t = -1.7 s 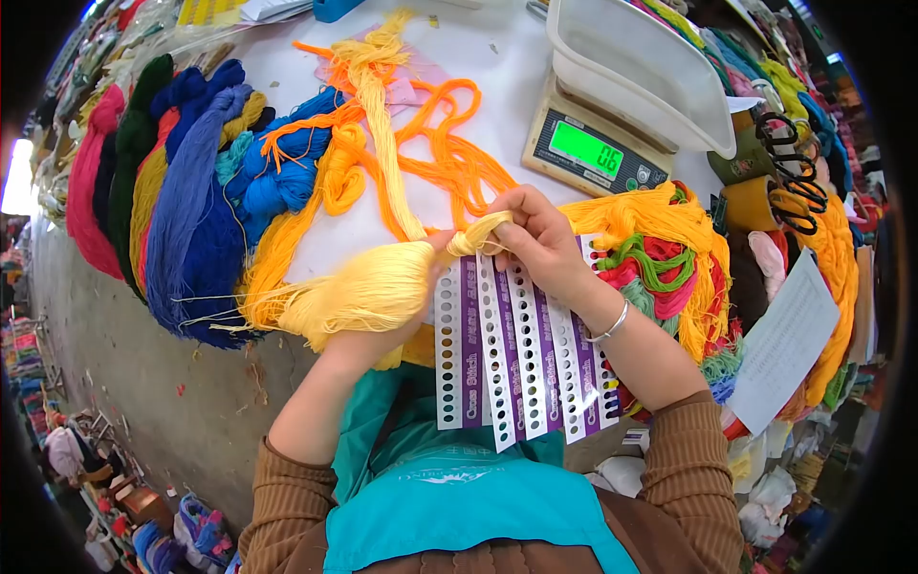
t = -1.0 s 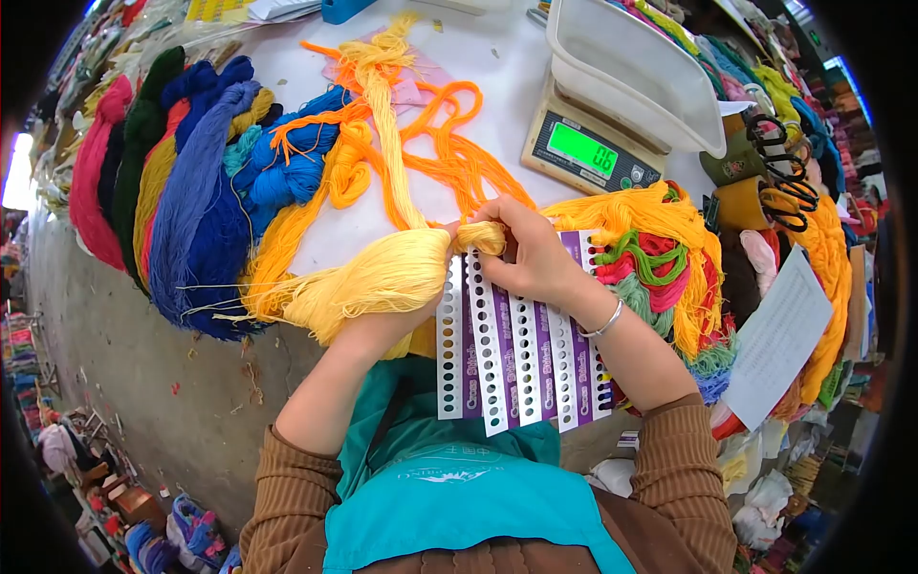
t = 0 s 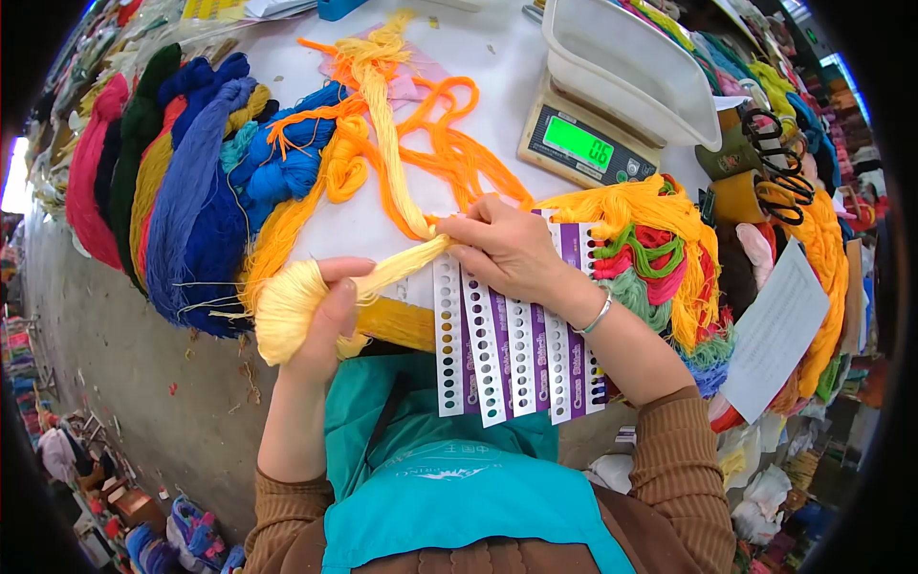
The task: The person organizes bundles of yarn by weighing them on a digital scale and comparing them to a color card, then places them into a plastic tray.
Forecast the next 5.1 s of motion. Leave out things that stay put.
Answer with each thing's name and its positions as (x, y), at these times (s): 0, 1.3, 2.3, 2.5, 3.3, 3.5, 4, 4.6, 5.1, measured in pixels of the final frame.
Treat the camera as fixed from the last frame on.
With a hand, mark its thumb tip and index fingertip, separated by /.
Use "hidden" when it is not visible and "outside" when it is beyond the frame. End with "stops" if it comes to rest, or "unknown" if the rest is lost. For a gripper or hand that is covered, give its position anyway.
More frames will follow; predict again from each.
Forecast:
large pale yellow yarn bundle: (291, 309) (374, 214) (257, 406) (223, 430) (212, 429) (207, 458) (253, 375) (252, 474) (265, 411)
pale yellow yarn strand bunch: (399, 265) (379, 125) (377, 134) stops
pale yellow yarn strand bunch: hidden hidden hidden hidden hidden (220, 440) (263, 101) outside (645, 56)
left hand: (345, 285)/(358, 270) (445, 220)/(454, 199) (222, 385)/(287, 291) (242, 453)/(251, 354) (241, 450)/(242, 424) (199, 425)/(209, 429) (211, 434)/(215, 433) (190, 458)/(195, 456) (197, 432)/(204, 437)
right hand: (463, 250)/(457, 236) (466, 241)/(474, 194) (317, 391)/(309, 351) (280, 427)/(276, 410) (248, 430)/(243, 411) (214, 428)/(231, 441) unknown

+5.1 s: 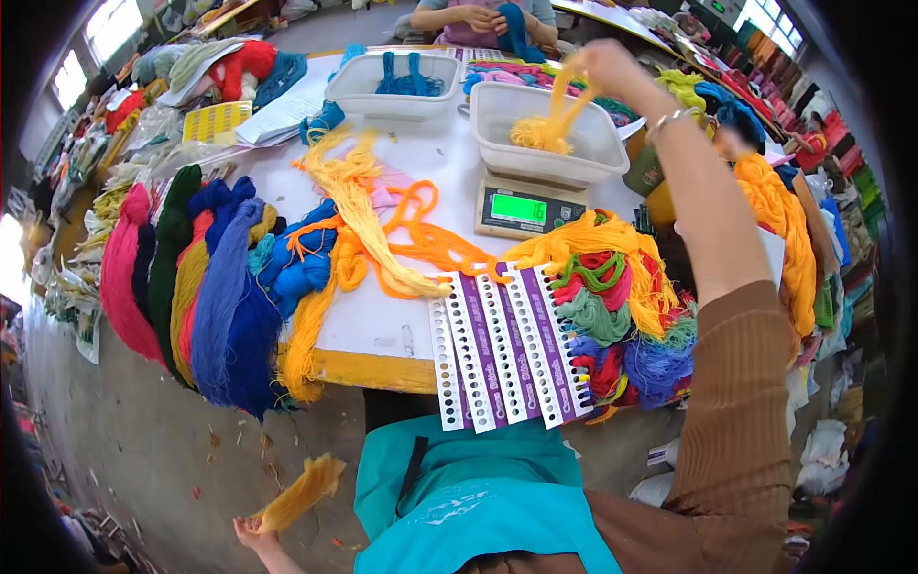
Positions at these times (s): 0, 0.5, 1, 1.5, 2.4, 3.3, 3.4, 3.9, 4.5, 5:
large pale yellow yarn bundle: (298, 495) (312, 448) (321, 454) (339, 441) (404, 383) (389, 396) (389, 394) (390, 391) (277, 454) (210, 505)
pale yellow yarn strand bunch: (549, 122) (556, 144) (566, 147) (564, 146) (504, 300) (486, 312) (486, 310) (487, 305) (619, 185) (787, 251)
left hand: (232, 517)/(240, 521) (248, 455)/(257, 461) (248, 452)/(258, 423) (267, 443)/(280, 408) (469, 358)/(484, 346) (461, 365)/(467, 356) (459, 363)/(462, 352) (459, 361)/(458, 345) (158, 436)/(153, 420) (125, 509)/(111, 482)
right hand: (570, 69)/(572, 66) (587, 198)/(590, 179) (617, 203)/(620, 184) (584, 192)/(583, 171) (502, 359)/(479, 365) (482, 362)/(466, 354) (481, 362)/(466, 351) (493, 348)/(481, 344) (787, 133)/(775, 125) (832, 92)/(824, 81)

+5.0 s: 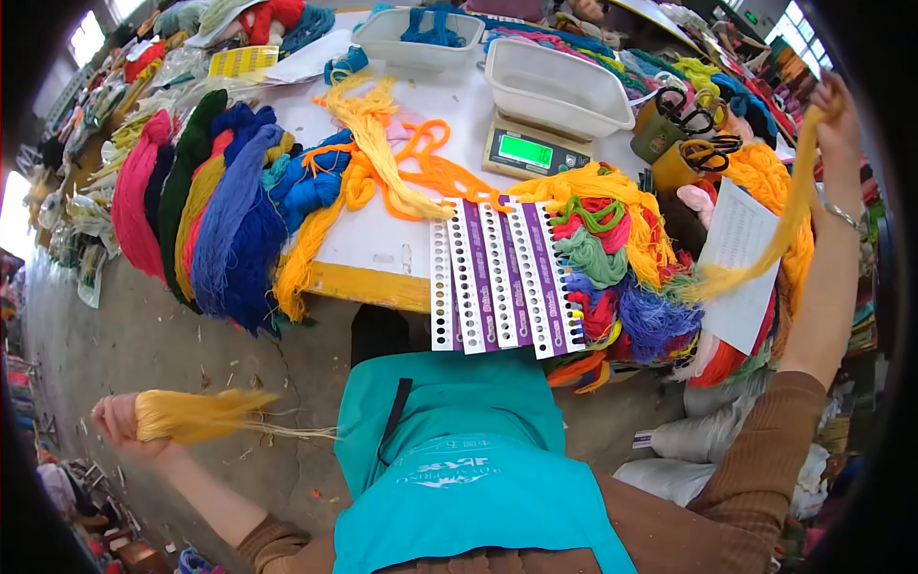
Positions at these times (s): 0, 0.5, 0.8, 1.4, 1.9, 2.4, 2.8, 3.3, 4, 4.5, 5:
large pale yellow yarn bundle: (186, 416) (362, 265) (434, 247) (429, 226) (440, 228) (432, 232) (432, 236) (437, 226) (438, 224) (435, 220) (421, 221)
pale yellow yarn strand bunch: (786, 222) (646, 212) (638, 205) (620, 209) (625, 211) (617, 210) (616, 209) (615, 206) (613, 205) (613, 202) (598, 206)
purple and white thread card: (509, 277) (509, 277) (509, 277) (512, 274) (516, 281) (516, 284) (515, 284) (525, 281) (530, 280) (539, 284) (535, 286)
left hand: (99, 413)/(89, 383) (409, 244)/(424, 222) (505, 233)/(504, 215) (480, 203)/(481, 214) (489, 218)/(488, 226) (485, 220)/(484, 230) (486, 216)/(484, 222) (485, 204)/(488, 212) (492, 216)/(495, 228) (486, 197)/(489, 209) (464, 186)/(464, 202)

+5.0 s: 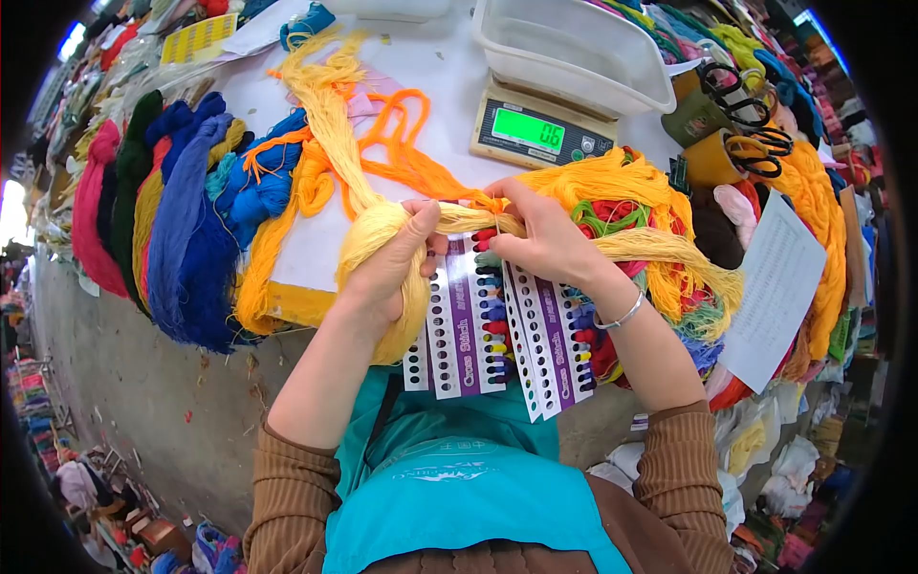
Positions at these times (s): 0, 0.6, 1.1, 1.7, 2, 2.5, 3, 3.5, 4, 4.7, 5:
large pale yellow yarn bundle: (376, 251) (375, 254) (370, 254) (394, 268) (407, 267) (392, 256) (265, 340) (329, 276) (349, 276) (368, 261) (355, 259)
pale yellow yarn strand bunch: (624, 247) (622, 249) (620, 250) (622, 249) (617, 250) (594, 252) (354, 264) (415, 259) (436, 246) (459, 221) (449, 227)
purple and white thread card: (526, 333) (506, 326) (502, 327) (503, 328) (500, 330) (497, 332) (495, 329) (491, 335) (504, 327) (518, 317) (507, 321)
left hand: (434, 200)/(436, 219) (423, 210)/(449, 228) (429, 221)/(443, 231) (463, 259)/(474, 227) (468, 261)/(470, 229) (475, 239)/(477, 236) (179, 317)/(176, 307) (389, 278)/(379, 247) (411, 265)/(405, 245) (432, 248)/(422, 239) (419, 242)/(407, 223)
right hand: (498, 241)/(489, 203) (476, 241)/(474, 206) (472, 241)/(475, 210) (454, 255)/(466, 208) (469, 247)/(465, 200) (466, 223)/(460, 208) (461, 226)/(459, 215) (464, 246)/(461, 232) (479, 236)/(475, 228) (490, 209)/(489, 196) (482, 230)/(479, 217)

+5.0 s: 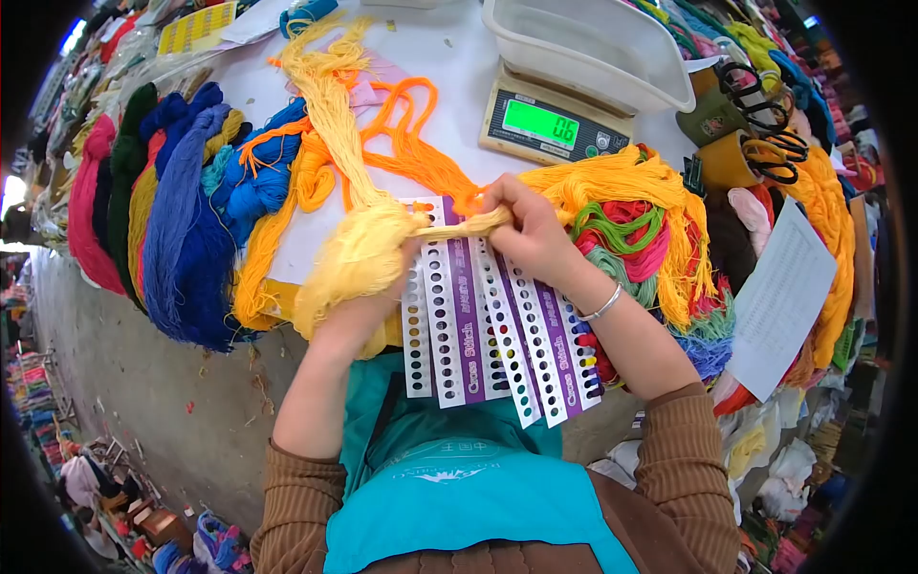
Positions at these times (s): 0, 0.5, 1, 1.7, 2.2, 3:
large pale yellow yarn bundle: (356, 258) (323, 264) (304, 268) (252, 271) (202, 235) (170, 444)
pale yellow yarn strand bunch: (456, 228) (428, 239) (412, 245) (372, 244) (323, 152) (308, 174)
purple and white thread card: (516, 330) (507, 330) (508, 330) (506, 336) (509, 333) (477, 354)
left hand: (424, 242)/(412, 221) (382, 247)/(366, 236) (363, 258)/(350, 248) (305, 238)/(304, 254) (175, 79)/(185, 78) (153, 457)/(193, 326)
right hand: (491, 231)/(488, 216) (480, 242)/(472, 227) (477, 238)/(477, 225) (463, 248)/(454, 235) (465, 250)/(467, 212) (232, 447)/(219, 416)

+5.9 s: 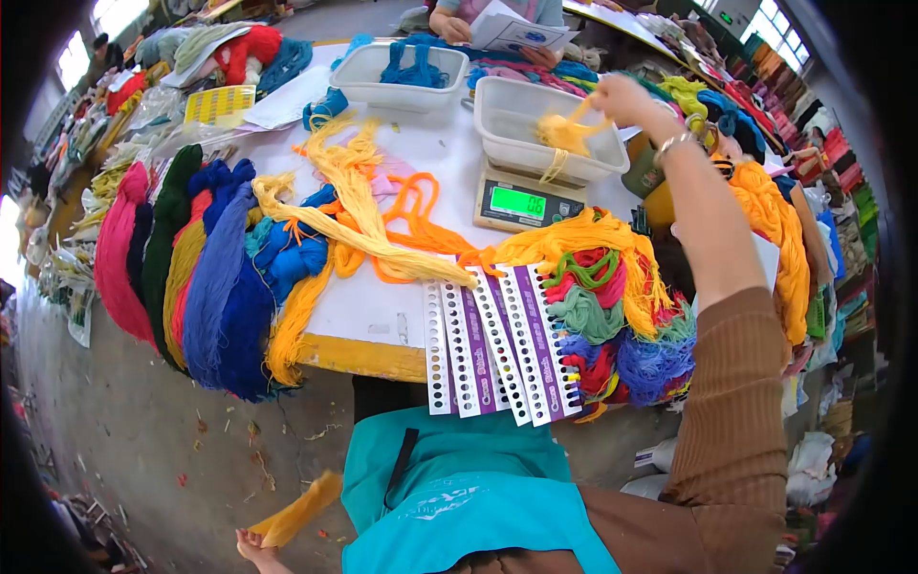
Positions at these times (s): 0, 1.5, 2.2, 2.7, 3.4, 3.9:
large pale yellow yarn bundle: (297, 512) (313, 449) (346, 411) (368, 396) stops
pale yellow yarn strand bunch: (565, 135) (565, 143) (501, 279) (458, 306) stops
left hand: (232, 527)/(241, 531) (248, 449)/(259, 455) (388, 410)/(417, 392) (421, 375)/(435, 360) (420, 370)/(422, 368) (421, 369)/(421, 369)
right hand: (592, 94)/(599, 96) (591, 174)/(591, 159) (451, 356)/(418, 360) (456, 378)/(444, 387) (446, 372)/(444, 369) (441, 376)/(434, 368)

